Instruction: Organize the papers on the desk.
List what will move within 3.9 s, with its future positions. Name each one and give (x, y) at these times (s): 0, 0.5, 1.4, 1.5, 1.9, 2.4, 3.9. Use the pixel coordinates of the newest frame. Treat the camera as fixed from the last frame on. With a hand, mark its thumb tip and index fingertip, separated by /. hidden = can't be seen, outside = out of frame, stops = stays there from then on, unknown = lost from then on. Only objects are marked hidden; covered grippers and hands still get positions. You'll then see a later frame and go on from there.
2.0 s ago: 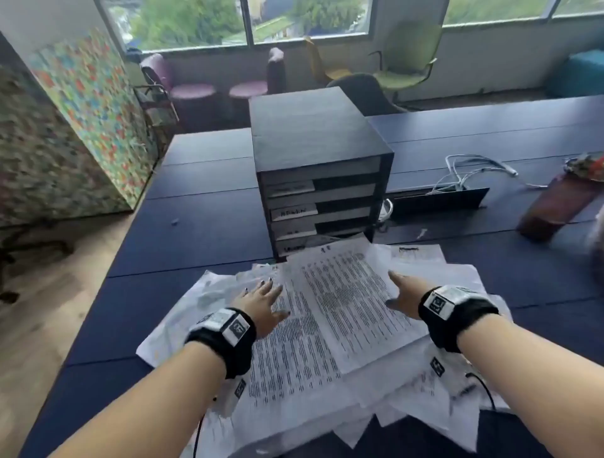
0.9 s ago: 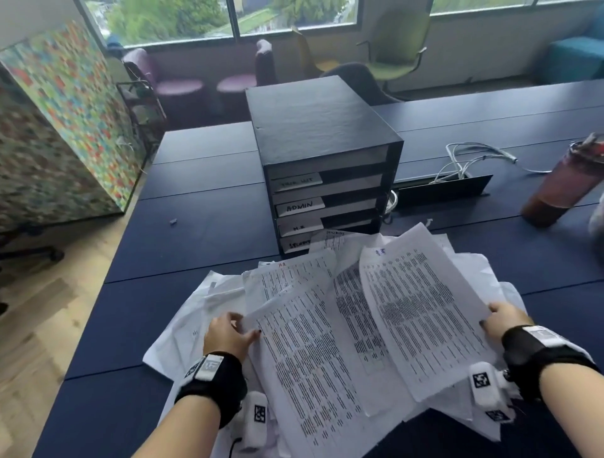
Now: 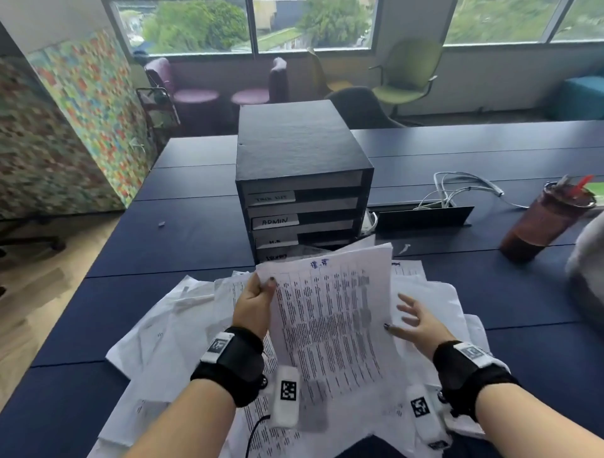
stack of printed papers: (332, 335) (342, 341) (355, 344) (357, 344) (368, 338) (336, 340) (392, 359)
printed sheet with red HR mark: (249, 294) (254, 295) (255, 260) (247, 251) (254, 218) (312, 325) (389, 342)
left hand: (279, 274)/(281, 276) (220, 309)/(217, 303) (212, 245)/(217, 250) (197, 228)/(202, 232) (167, 188)/(164, 184) (250, 291)/(253, 296) (220, 321)/(194, 304)
right hand: (378, 328)/(393, 296) (380, 328)/(381, 322) (396, 336)/(397, 330) (400, 336)/(399, 331) (405, 329)/(404, 322) (370, 325)/(370, 314) (424, 344)/(427, 339)

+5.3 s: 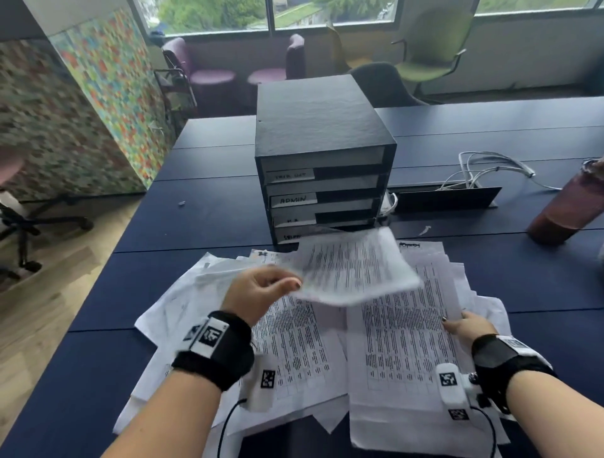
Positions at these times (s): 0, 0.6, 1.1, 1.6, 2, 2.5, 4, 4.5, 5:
stack of printed papers: (406, 340) (421, 342) (417, 342) (412, 326) (409, 293) (364, 331) (420, 320) (420, 329) (429, 321)
printed sheet with red HR mark: (404, 326) (421, 318) (415, 319) (410, 307) (406, 277) (359, 325) hidden hidden hidden
printed sheet marked IT task list: (344, 269) (335, 307) (297, 301) (291, 334) (315, 357) (299, 365) hidden hidden hidden
printed sheet with table: hidden hidden hidden hidden hidden hidden (291, 327) (277, 278) (316, 298)
left hand: (302, 281)/(302, 281) (288, 325)/(268, 321) (223, 302)/(228, 289) (242, 297)/(248, 279) (273, 279)/(266, 270) (271, 309)/(275, 305) (243, 312)/(241, 311) (231, 261)/(229, 261) (263, 277)/(265, 266)
right hand: (440, 324)/(444, 324) (442, 324)/(441, 317) (450, 321)/(450, 318) (442, 299)/(439, 296) (447, 271)/(438, 260) (395, 298)/(390, 290) (454, 305)/(453, 305) (455, 317)/(447, 306) (458, 317)/(448, 308)

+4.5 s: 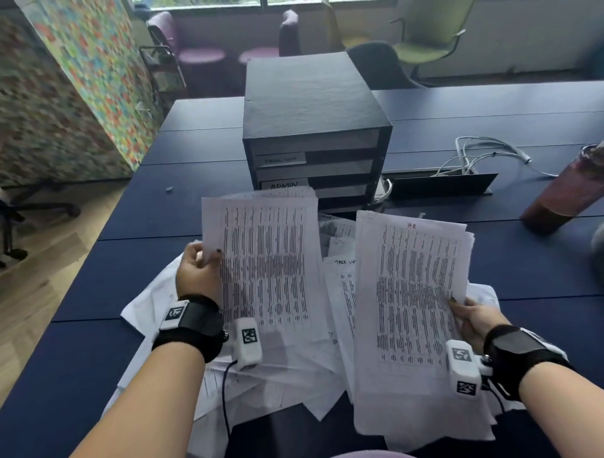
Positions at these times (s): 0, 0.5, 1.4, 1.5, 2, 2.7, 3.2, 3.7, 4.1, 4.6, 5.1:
stack of printed papers: (412, 316) (421, 309) (391, 320) (392, 319) (393, 319) (388, 320) (399, 331) (395, 321) stops
printed sheet with table: (266, 266) (306, 287) hidden hidden hidden hidden hidden hidden hidden hidden hidden
creased sheets with blank backs: hidden (254, 308) (254, 308) (254, 308) (250, 309) (239, 235) (341, 281) (261, 242) (256, 256) (254, 256) (317, 214)
left hand: (218, 249)/(215, 249) (252, 265)/(254, 255) (202, 312)/(175, 311) (204, 309)/(173, 311) (187, 314)/(174, 324) (165, 211)/(176, 209) (295, 262)/(315, 256) (199, 243)/(192, 227) (280, 298)/(270, 251) (298, 294)/(311, 269) (289, 187)/(301, 183)
right hand: (447, 304)/(439, 294) (450, 304)/(440, 295) (422, 305)/(426, 305) (420, 308)/(427, 306) (423, 309)/(430, 306) (430, 315)/(429, 309) (430, 310)/(434, 303) (435, 312)/(435, 306) (433, 313)/(431, 305) (424, 305)/(440, 300) (436, 314)/(434, 303)

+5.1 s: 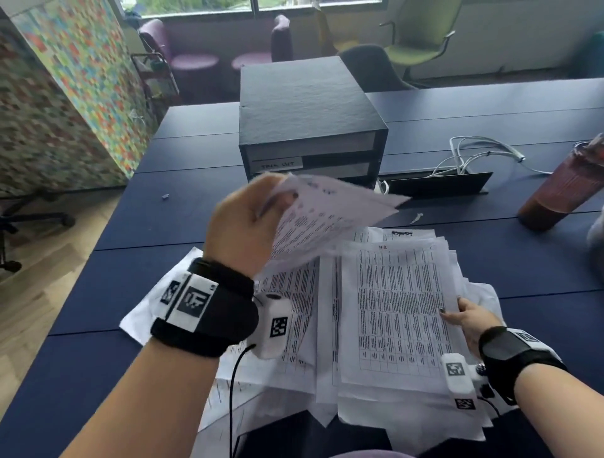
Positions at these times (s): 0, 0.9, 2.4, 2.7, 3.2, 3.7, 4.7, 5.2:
stack of printed papers: (396, 321) (422, 306) (385, 326) (391, 322) (359, 321) (355, 339) (364, 341) (363, 338)
creased sheets with blank backs: (316, 219) (314, 343) hidden hidden hidden hidden hidden hidden
HR sheet with black scribble: hidden (274, 259) (258, 275) (244, 212) (328, 289) (352, 325) (361, 325) hidden
printed sheet marked HR: hidden (202, 322) (202, 322) (202, 322) (202, 322) (202, 322) (214, 266) (315, 309)
left hand: (288, 193)/(301, 189) (257, 309)/(261, 298) (217, 266)/(223, 263) (183, 217)/(187, 208) (277, 277)/(273, 271) (275, 311)/(269, 302) (155, 253)/(158, 253) (252, 271)/(258, 269)
right hand: (438, 314)/(435, 303) (454, 304)/(451, 294) (422, 315)/(421, 310) (427, 312)/(425, 298) (389, 297)/(389, 286) (391, 316)/(395, 307) (400, 324)/(405, 314) (398, 313)/(396, 300)

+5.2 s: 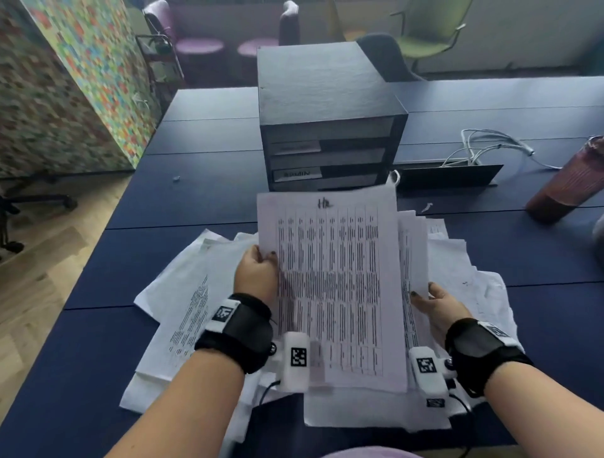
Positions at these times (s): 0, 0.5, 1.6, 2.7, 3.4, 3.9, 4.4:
stack of printed papers: (373, 321) (351, 318) (372, 328) (394, 342) (398, 324) (386, 313) (384, 319)
printed sheet marked HR: (332, 288) (346, 306) (368, 319) hidden hidden hidden hidden
printed sheet with bold H.R.: (231, 274) (231, 274) (266, 253) (351, 306) (304, 311) (349, 346) (340, 343)
left hand: (270, 250)/(276, 249) (297, 281)/(295, 270) (229, 233)/(225, 240) (296, 303)/(277, 298) (240, 263)/(258, 258) (314, 257)/(327, 240) (274, 313)/(265, 307)
right hand: (409, 297)/(407, 285) (388, 289)/(388, 282) (409, 306)/(415, 301) (418, 305)/(419, 298) (418, 295)/(421, 285) (398, 285)/(403, 267) (415, 302)/(414, 289)

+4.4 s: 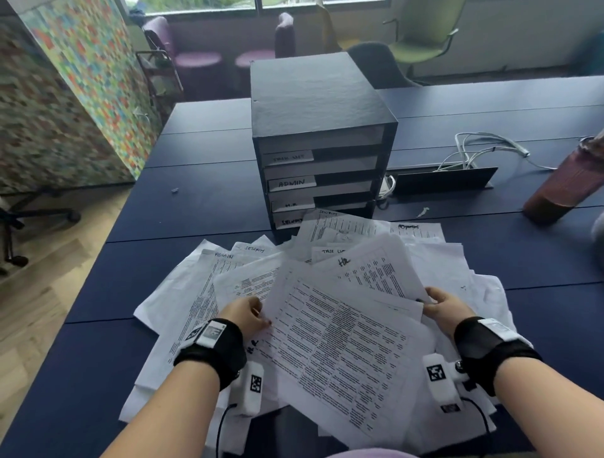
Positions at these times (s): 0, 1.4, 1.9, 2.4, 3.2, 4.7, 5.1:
stack of printed papers: (382, 326) (361, 335) (358, 334) (382, 335) (389, 340) (395, 333) (388, 338)
printed sheet with bold H.R.: (335, 351) (340, 337) (355, 351) (379, 337) (387, 342) (393, 332) (386, 338)
printed sheet with handwritten heading: (245, 283) (245, 283) (245, 283) (269, 301) (236, 223) (314, 299) (314, 299)
printed sheet marked Admin: (189, 312) (189, 312) (189, 312) (189, 312) (189, 312) (189, 312) (234, 321)
left hand: (271, 322)/(262, 316) (271, 280)/(264, 284) (285, 282)/(289, 292) (235, 288)/(216, 299) (181, 232)/(174, 228) (271, 296)/(271, 295) (206, 310)/(173, 316)
right hand: (413, 307)/(412, 295) (397, 297)/(393, 288) (390, 308)/(393, 295) (420, 302)/(430, 302) (429, 307)/(430, 299) (443, 305)/(439, 301) (433, 305)/(431, 300)

